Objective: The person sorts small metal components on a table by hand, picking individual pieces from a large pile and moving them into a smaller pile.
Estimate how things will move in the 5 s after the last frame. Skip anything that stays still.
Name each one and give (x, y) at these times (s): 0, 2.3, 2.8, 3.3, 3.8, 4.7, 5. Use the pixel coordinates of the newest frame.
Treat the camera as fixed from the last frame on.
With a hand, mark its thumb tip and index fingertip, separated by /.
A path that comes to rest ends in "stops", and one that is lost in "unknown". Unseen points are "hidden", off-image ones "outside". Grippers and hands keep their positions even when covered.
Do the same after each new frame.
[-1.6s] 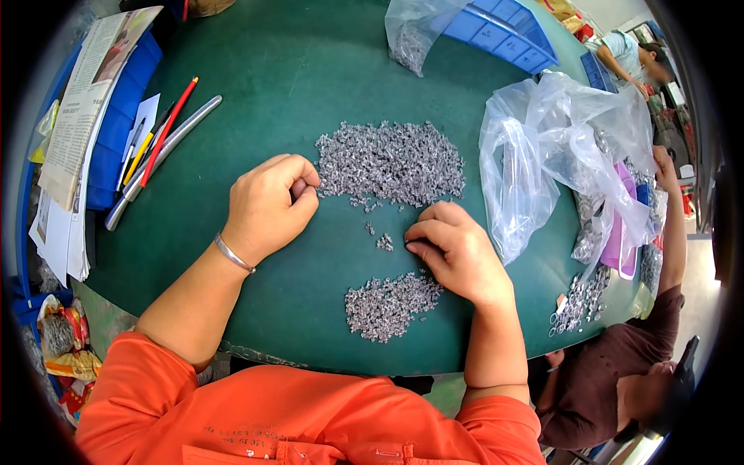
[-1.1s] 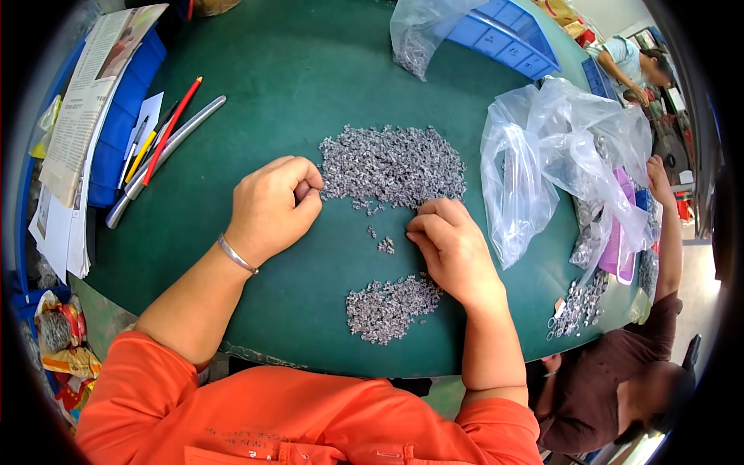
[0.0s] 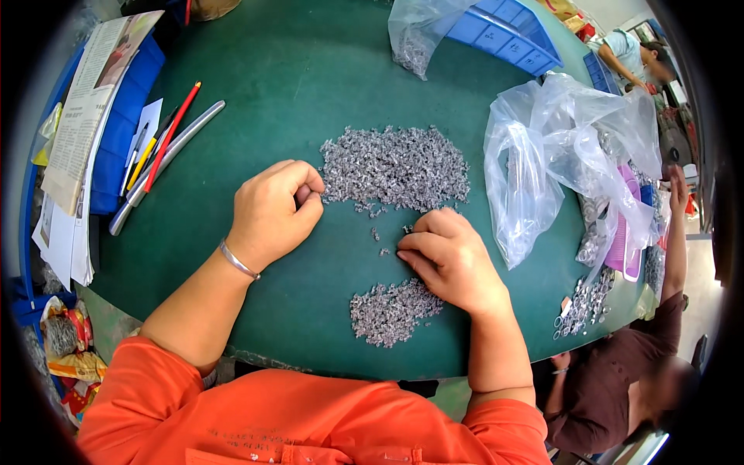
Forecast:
bunch of small metal components: (399, 246) (382, 249) stops
right hand: (405, 255)/(407, 247) (430, 242)/(427, 233) (412, 241)/(409, 232) (421, 241)/(418, 234) (419, 244)/(416, 232) (394, 260)/(389, 249) (411, 246)/(406, 235)

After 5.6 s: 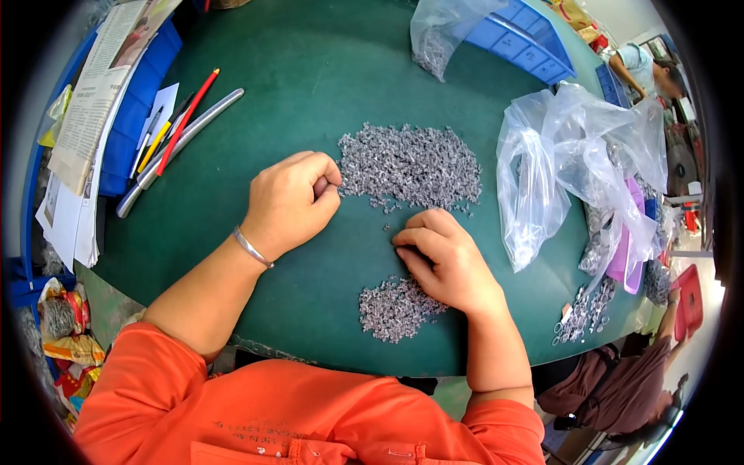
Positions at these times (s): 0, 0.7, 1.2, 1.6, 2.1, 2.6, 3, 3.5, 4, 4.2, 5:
bunch of small metal components: (394, 243) (391, 280) hidden hidden hidden hidden hidden hidden hidden hidden hidden
bunch of small metal components: hidden hidden (379, 223) (390, 233) stops
right hand: (405, 248)/(401, 236) (425, 286)/(391, 270) (417, 243)/(383, 211) (428, 243)/(425, 233) (428, 244)/(426, 237) (423, 256)/(422, 248) (419, 247)/(419, 240) (419, 249)/(419, 240) (395, 250)/(395, 245) (404, 249)/(404, 245) (412, 247)/(396, 234)

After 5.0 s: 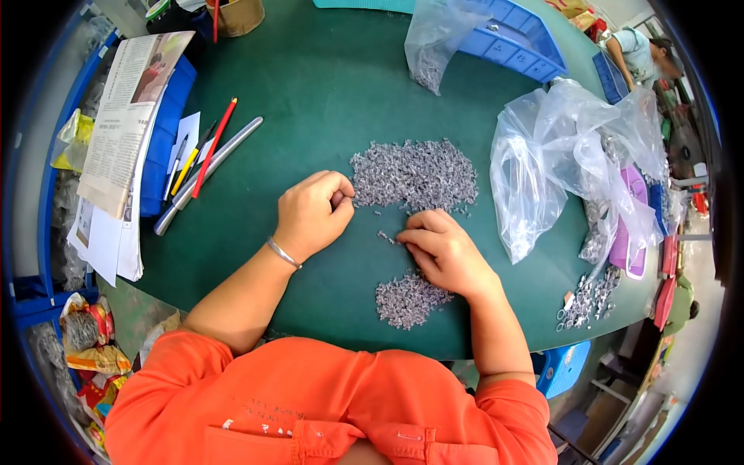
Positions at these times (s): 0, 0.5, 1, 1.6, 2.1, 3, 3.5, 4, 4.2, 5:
right hand: (418, 246)/(403, 235) (425, 238)/(420, 229) (418, 233)/(417, 228) (418, 247)/(417, 238) (436, 244)/(427, 234) (408, 253)/(407, 250) (422, 247)/(414, 241) (440, 255)/(421, 251) (432, 258)/(419, 258) (408, 240)/(407, 233)

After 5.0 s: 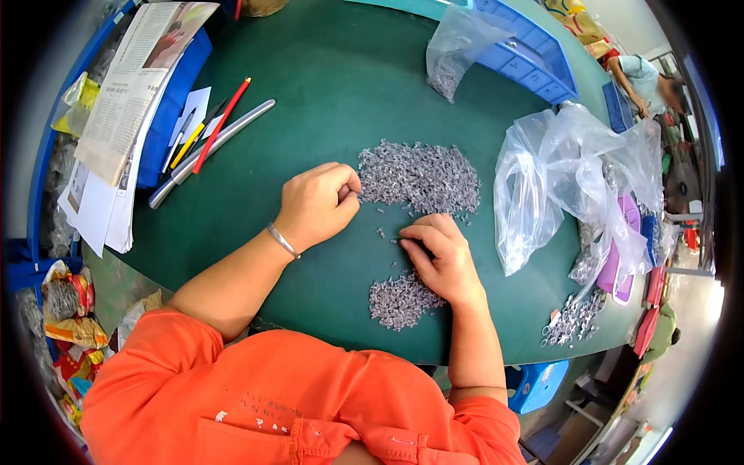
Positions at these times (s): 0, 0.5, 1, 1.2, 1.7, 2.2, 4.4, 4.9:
bunch of small metal components: (382, 234) (385, 236) (391, 287) hidden hidden hidden hidden hidden
left hand: (348, 193)/(350, 188) (352, 192)/(354, 189) (349, 183)/(352, 179) (336, 166)/(343, 156) (342, 179)/(346, 171) (339, 183)/(343, 177) unknown
right hand: (407, 242)/(407, 234) (394, 241)/(396, 232) (420, 280)/(391, 278) (382, 243)/(355, 219) (427, 251)/(407, 237) (416, 250)/(414, 243) (426, 251)/(427, 244) (433, 241)/(434, 235)

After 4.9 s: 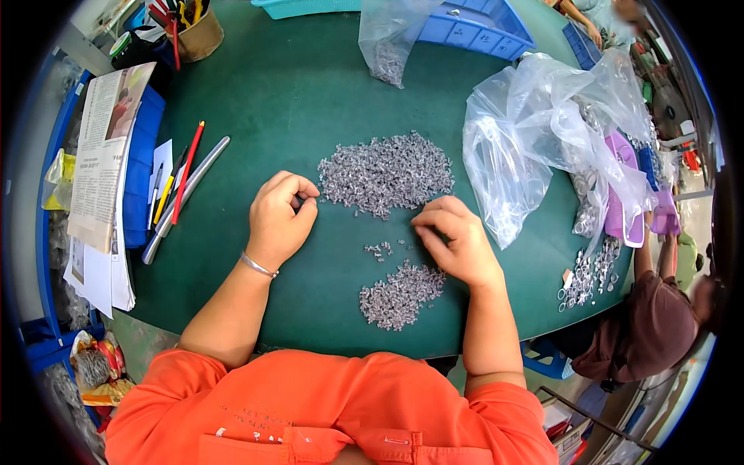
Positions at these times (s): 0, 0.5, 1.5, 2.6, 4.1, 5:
right hand: (417, 232)/(415, 226) (412, 253)/(410, 248) (406, 252)/(402, 242) (413, 232)/(411, 225) (401, 249)/(396, 241) (409, 230)/(404, 222)

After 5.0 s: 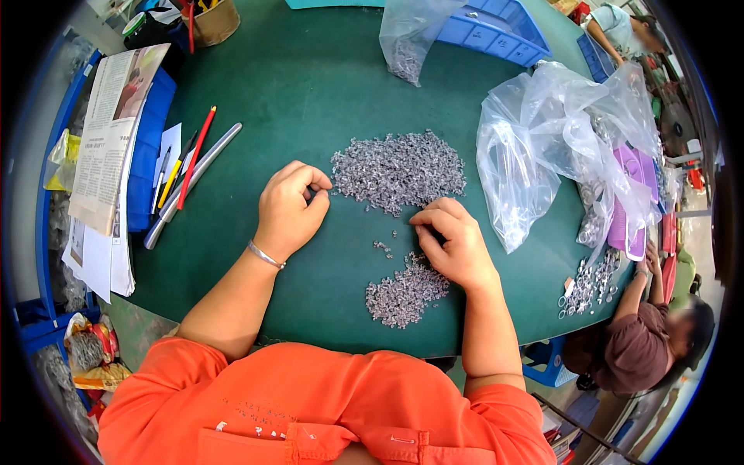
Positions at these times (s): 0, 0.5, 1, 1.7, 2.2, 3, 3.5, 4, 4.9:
right hand: (418, 228)/(414, 220) (399, 258)/(400, 254) (398, 260)/(399, 254) (397, 240)/(397, 233) (411, 248)/(409, 243) (392, 247)/(388, 238) (409, 245)/(400, 240) (405, 255)/(399, 249) (410, 228)/(394, 207)

